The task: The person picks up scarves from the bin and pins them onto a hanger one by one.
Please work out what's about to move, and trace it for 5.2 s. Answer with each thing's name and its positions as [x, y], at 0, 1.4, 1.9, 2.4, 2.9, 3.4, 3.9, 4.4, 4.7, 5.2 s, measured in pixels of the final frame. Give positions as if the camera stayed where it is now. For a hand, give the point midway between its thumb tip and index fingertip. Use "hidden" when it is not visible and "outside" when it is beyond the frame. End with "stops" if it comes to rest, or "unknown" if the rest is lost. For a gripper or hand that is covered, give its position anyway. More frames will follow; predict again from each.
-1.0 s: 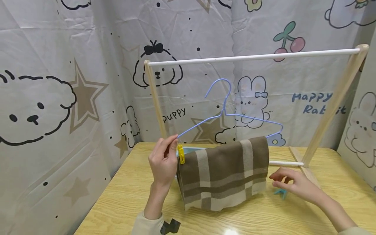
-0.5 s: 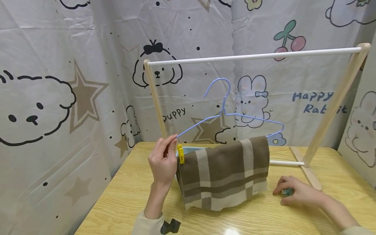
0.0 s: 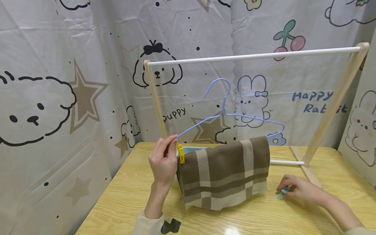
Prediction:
blue wire hanger: [223, 114] [224, 114] [224, 114] [225, 114] [224, 113] [228, 115] [226, 114] [228, 116] [230, 116] [240, 117]
brown plaid scarf: [224, 174] [224, 174] [224, 174] [225, 175] [226, 174] [226, 175] [227, 175] [229, 177] [232, 178] [240, 182]
teal clothespin: [284, 193] [285, 156] [272, 144] [262, 141] [263, 136] [265, 138] [267, 139] [271, 144] [275, 146] [286, 150]
yellow clothespin: [182, 155] [182, 155] [182, 155] [181, 155] [181, 154] [182, 155] [182, 154] [183, 156] [184, 156] [191, 158]
left hand: [178, 137] [178, 138] [178, 138] [178, 138] [176, 138] [176, 139] [177, 139] [178, 140] [178, 139] [164, 134]
right hand: [275, 190] [272, 156] [265, 144] [260, 136] [261, 132] [260, 134] [278, 125] [278, 128] [285, 128] [297, 131]

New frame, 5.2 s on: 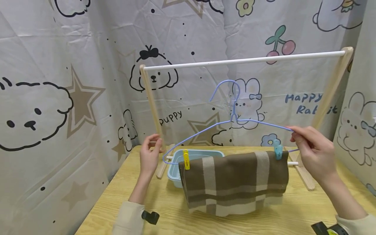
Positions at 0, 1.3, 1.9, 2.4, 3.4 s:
blue wire hanger: [234, 119] [248, 116] [253, 110] [268, 98] [302, 72]
brown plaid scarf: [234, 182] [245, 182] [250, 178] [264, 171] [295, 140]
teal clothespin: [278, 149] [292, 153] [298, 150] [314, 143] [339, 120]
yellow clothespin: [187, 160] [197, 153] [201, 146] [211, 134] [254, 99]
right hand: [287, 131] [305, 134] [314, 131] [332, 122] [359, 103]

